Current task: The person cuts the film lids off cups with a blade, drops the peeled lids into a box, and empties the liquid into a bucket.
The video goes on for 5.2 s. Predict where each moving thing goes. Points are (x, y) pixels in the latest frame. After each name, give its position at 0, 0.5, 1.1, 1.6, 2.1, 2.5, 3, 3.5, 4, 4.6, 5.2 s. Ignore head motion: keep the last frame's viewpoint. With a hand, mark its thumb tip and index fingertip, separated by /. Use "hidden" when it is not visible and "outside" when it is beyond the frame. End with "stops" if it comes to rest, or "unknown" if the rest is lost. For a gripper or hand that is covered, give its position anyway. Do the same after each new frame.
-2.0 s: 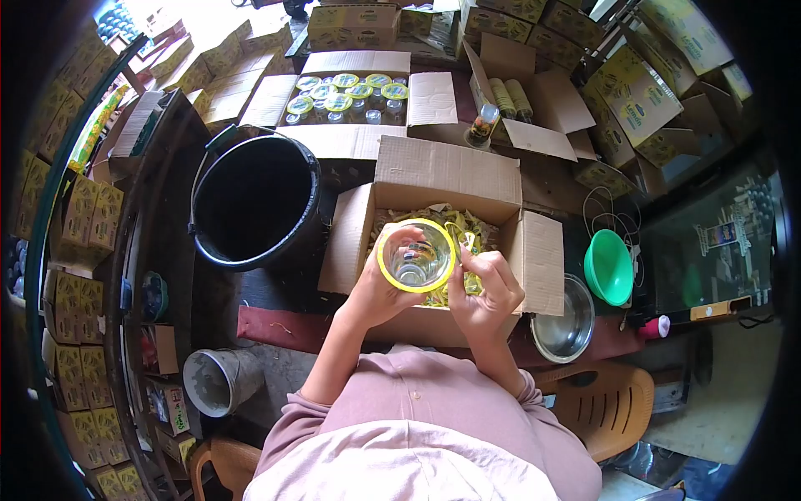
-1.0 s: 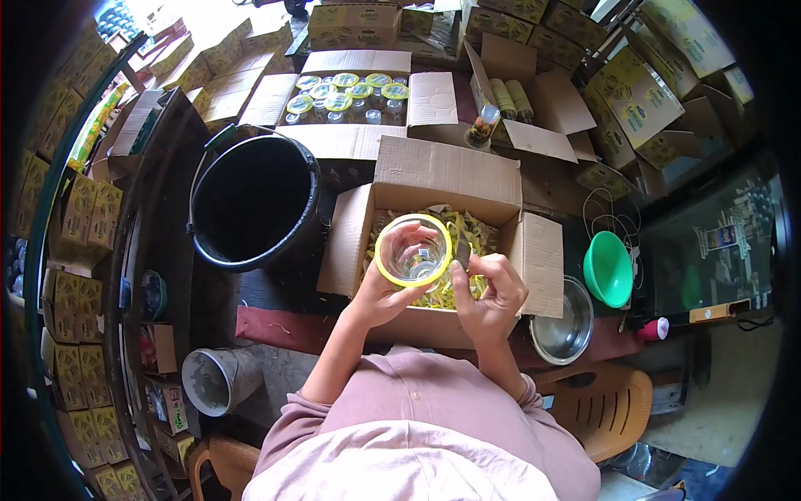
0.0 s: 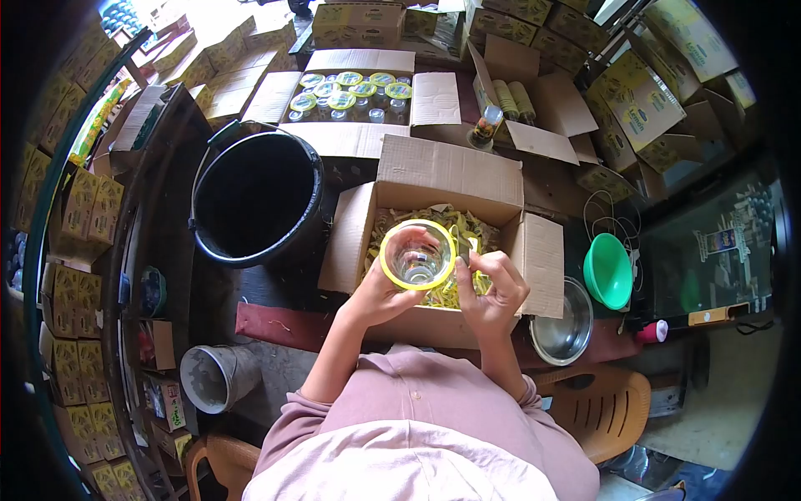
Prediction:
flat metal cutter blade: (463, 253) (463, 250) (463, 256) (461, 254) (463, 257) (460, 251) (467, 245) (462, 244) (464, 243) (465, 246) (461, 270)
left hand: (427, 287)/(422, 231) (438, 296)/(429, 241) (434, 301)/(435, 250) (443, 298)/(416, 232) (436, 301)/(421, 234) (437, 307)/(425, 239) (439, 299)/(430, 236) (442, 280)/(423, 223) (442, 287)/(428, 233) (438, 295)/(435, 242) (432, 308)/(427, 246)
right hand: (462, 263)/(468, 256) (460, 262)/(466, 254) (463, 268)/(468, 259) (461, 266)/(464, 256) (461, 270)/(466, 260) (460, 267)/(464, 255) (462, 261)/(468, 252) (456, 258)/(465, 249) (459, 258)/(465, 244) (465, 261)/(469, 249) (473, 280)/(465, 264)

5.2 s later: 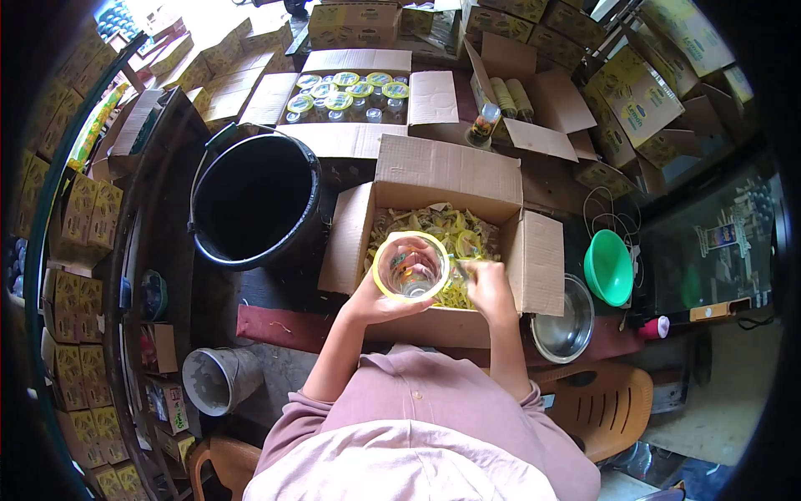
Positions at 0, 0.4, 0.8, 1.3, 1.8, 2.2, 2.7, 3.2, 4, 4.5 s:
empty clear cup with yellow rim: (411, 268) (406, 272) (409, 267) (419, 278) (424, 284) (418, 276) (420, 280) (423, 283) (430, 288) (413, 280)
flat metal cutter blade: (461, 269) (468, 257) (462, 260) (462, 256) (460, 258) (460, 259) (462, 260) (462, 263) (467, 263) (486, 266)
left hand: (432, 307)/(425, 246) (425, 309)/(416, 245) (433, 303)/(415, 239) (436, 312)/(428, 249) (436, 318)/(438, 259) (433, 311)/(428, 245) (430, 318)/(431, 255) (431, 322)/(435, 257) (431, 325)/(438, 264) (430, 314)/(417, 248)
right hand: (473, 279)/(464, 263) (471, 271)/(487, 226) (459, 275)/(467, 262) (458, 269)/(464, 257) (458, 271)/(464, 259) (458, 274)/(464, 262) (460, 272)/(467, 259) (461, 277)/(468, 263) (463, 277)/(471, 264) (480, 275)/(489, 265)

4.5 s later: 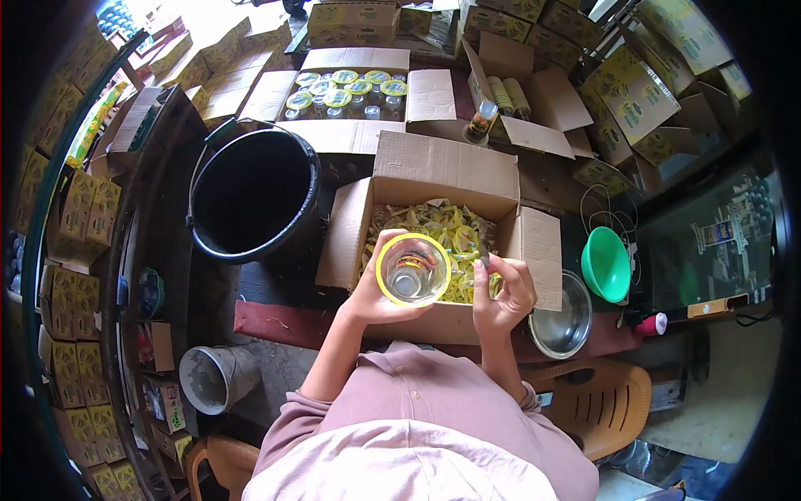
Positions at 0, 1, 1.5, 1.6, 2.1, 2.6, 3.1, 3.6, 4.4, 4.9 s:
empty clear cup with yellow rim: (412, 269) (403, 268) (403, 275) (402, 275) (409, 281) (415, 282) (363, 265) (365, 283) (352, 278) (452, 248)
flat metal cutter blade: (484, 256) (453, 242) (445, 245) (444, 244) (451, 240) (446, 243) (480, 261) (514, 305) stops
left hand: (429, 303)/(415, 237) (409, 296)/(406, 235) (427, 301)/(410, 238) (426, 301)/(411, 239) (428, 308)/(420, 244) (428, 312)/(427, 250) (387, 290)/(370, 242) (396, 312)/(373, 265) (341, 308)/(309, 270) outside
right hand: (479, 265)/(488, 254) (451, 253)/(456, 240) (445, 259)/(447, 246) (444, 259)/(447, 245) (447, 256)/(451, 241) (446, 254)/(449, 237) (486, 271)/(493, 239) (512, 303)/(541, 293) (342, 324)/(359, 282) (440, 270)/(454, 241)

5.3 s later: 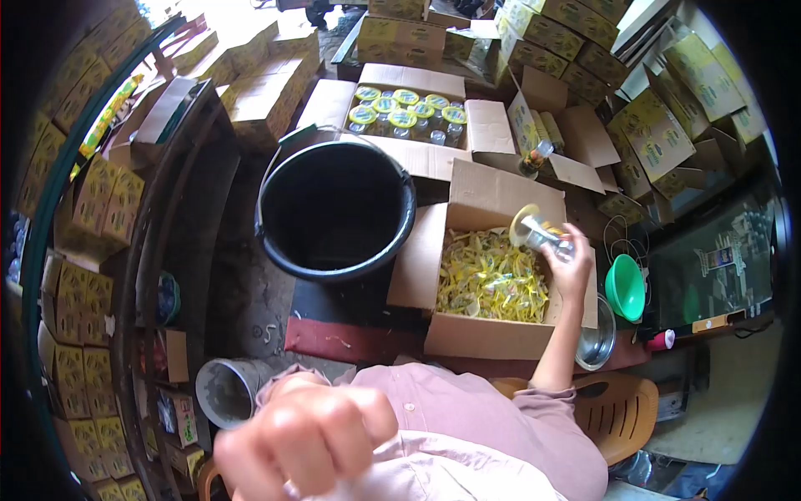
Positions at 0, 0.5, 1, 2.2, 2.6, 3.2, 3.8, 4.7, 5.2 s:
empty clear cup with yellow rim: (541, 234) (560, 146) (536, 152) stops
flat metal cutter blade: (565, 322) (565, 322) (565, 322) (565, 322) (565, 322) (565, 322) (567, 329) (338, 212) (335, 216)
clear cup with yellow Lemon lid: (454, 134) (454, 134) (454, 134) (446, 132) (444, 172) (343, 247) (334, 223) stops
left hand: outside (344, 146)/(340, 123) (305, 119)/(355, 100) (332, 192)/(343, 185) (391, 220)/(390, 200) (328, 235)/(321, 213) (360, 234)/(334, 205) stops
right hand: (547, 250)/(567, 224) (561, 134)/(580, 123) (518, 127)/(537, 112) (465, 119)/(466, 128) (483, 181)/(480, 177) (576, 329)/(577, 336) (569, 326)/(577, 326) (362, 225)/(339, 211) (362, 227)/(337, 217)

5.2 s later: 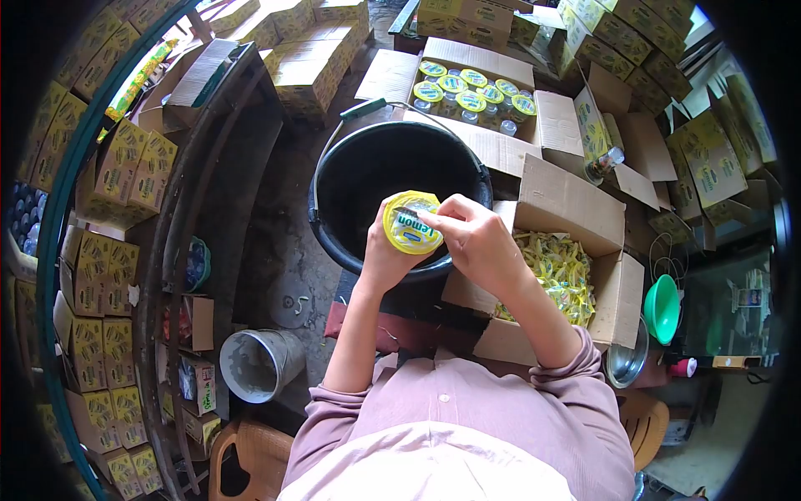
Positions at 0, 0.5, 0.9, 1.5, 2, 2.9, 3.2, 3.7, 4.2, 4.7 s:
flat metal cutter blade: (419, 217) (419, 218) (429, 221) (463, 195) (417, 208) (415, 218) (412, 219) (432, 241) (506, 297) (571, 336)
clear cup with yellow Lemon lid: (412, 224) (413, 224) (406, 221) (404, 216) (403, 217) (404, 219) (405, 219) (404, 218) (397, 225) (390, 232)
left hand: (439, 242)/(413, 197) (440, 242)/(414, 198) (437, 236)/(407, 195) (428, 236)/(387, 195) (431, 234)/(383, 200) (431, 232)/(384, 199) (430, 233)/(385, 199) (428, 232)/(386, 198) (418, 232)/(407, 196) (412, 232)/(413, 197)
right hand: (447, 231)/(422, 217) (447, 235)/(421, 220) (465, 234)/(442, 222) (485, 210)/(473, 185) (434, 226)/(422, 207) (427, 237)/(420, 221) (429, 233)/(417, 220) (452, 258)/(440, 246) (515, 309)/(512, 291) (571, 346)/(573, 330)

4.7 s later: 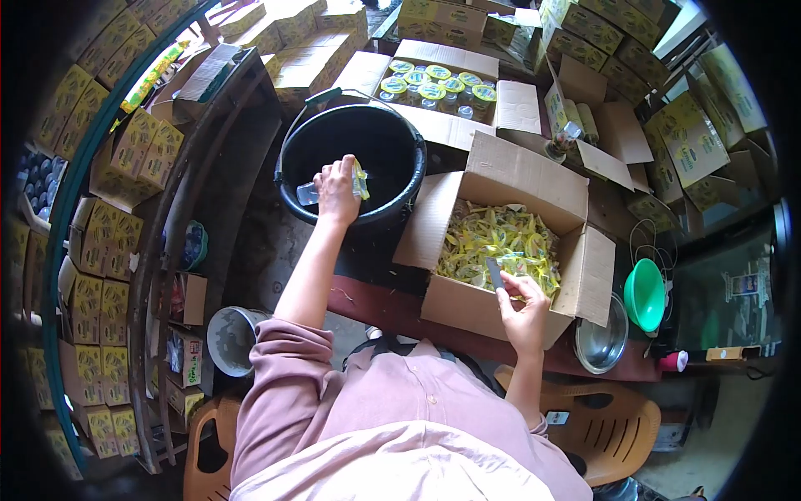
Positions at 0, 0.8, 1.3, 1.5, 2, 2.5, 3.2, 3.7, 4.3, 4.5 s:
flat metal cutter blade: (496, 277) (519, 290) (524, 274) (524, 270) (545, 274) (545, 259) (540, 259) (538, 265) (529, 259) (540, 230)
clear cup with yellow Lemon lid: (334, 188) (335, 173) (312, 133) (320, 190) (332, 173) (338, 150) (337, 157) (326, 141) (404, 172) (463, 204)
left hand: (355, 189)/(352, 159) (354, 182)/(367, 162) (333, 133)/(333, 121) (331, 204)/(332, 184) (338, 198)/(334, 164) (348, 173)/(339, 139) (356, 167)/(342, 135) (338, 155)/(349, 144) (419, 179)/(408, 150) (476, 233)/(467, 183)
right hand: (502, 291)/(501, 273) (524, 303)/(525, 287) (531, 288)/(532, 272) (531, 285)/(533, 267) (549, 289)/(553, 274) (549, 273)/(553, 257) (543, 274)/(546, 258) (541, 280)/(544, 264) (526, 274)/(537, 254) (541, 243)/(550, 225)

